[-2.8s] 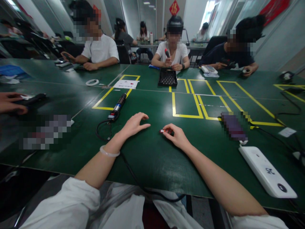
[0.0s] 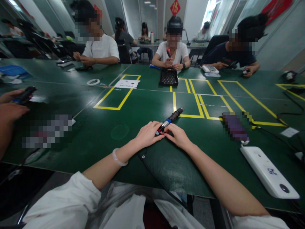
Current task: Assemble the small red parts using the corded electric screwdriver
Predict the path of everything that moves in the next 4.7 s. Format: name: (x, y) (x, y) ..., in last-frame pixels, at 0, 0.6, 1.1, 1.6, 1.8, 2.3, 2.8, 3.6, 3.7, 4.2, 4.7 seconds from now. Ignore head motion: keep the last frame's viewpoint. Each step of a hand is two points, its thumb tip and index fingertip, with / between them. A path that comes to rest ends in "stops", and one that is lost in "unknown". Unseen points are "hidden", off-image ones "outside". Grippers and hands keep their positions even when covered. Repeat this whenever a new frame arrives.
corded electric screwdriver: (169, 122) (154, 111) (118, 104) (115, 103) stops
left hand: (164, 136)/(164, 126) (149, 123)/(148, 115) (119, 114)/(114, 109) (115, 113)/(112, 113) (115, 110)/(112, 111) (160, 128)/(160, 127) (163, 133)/(162, 131) (163, 134)/(162, 131) (163, 134)/(162, 131) (162, 134)/(162, 131) (159, 133)/(161, 136)

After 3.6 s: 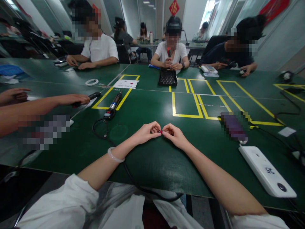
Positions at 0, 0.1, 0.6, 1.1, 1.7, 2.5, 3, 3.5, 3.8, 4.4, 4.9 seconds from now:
corded electric screwdriver: (114, 106) (114, 106) (114, 106) (114, 106) (114, 106) (114, 105) (131, 107) (161, 120) (164, 123) (166, 123) (166, 121)
left hand: (162, 134)/(161, 131) (162, 135)/(161, 131) (161, 134)/(161, 131) (158, 133)/(160, 136) (157, 129)/(156, 131) (116, 116)/(111, 109) (134, 121)/(129, 111) (155, 135)/(158, 122) (156, 138)/(162, 124) (161, 138)/(164, 123) (161, 134)/(163, 121)

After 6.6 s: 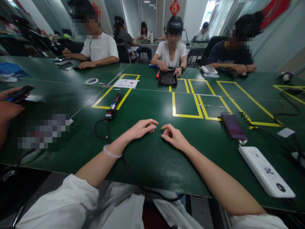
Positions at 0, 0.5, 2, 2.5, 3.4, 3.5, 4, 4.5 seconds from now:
corded electric screwdriver: (114, 106) (114, 106) (114, 106) (114, 106) (115, 105) (115, 104) (128, 107) (159, 118)
left hand: (155, 126)/(158, 124) (162, 130)/(163, 134) (161, 134)/(161, 131) (161, 134)/(161, 131) (117, 116)/(111, 111) (118, 117)/(112, 111) (132, 120)/(128, 111) (153, 134)/(158, 120)

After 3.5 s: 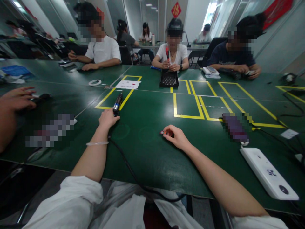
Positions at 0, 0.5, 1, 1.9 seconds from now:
corded electric screwdriver: (117, 105) (130, 107) (160, 118) (166, 123)
left hand: (120, 117)/(115, 112) (134, 120)/(130, 112) (155, 134)/(159, 120) (157, 138)/(165, 124)

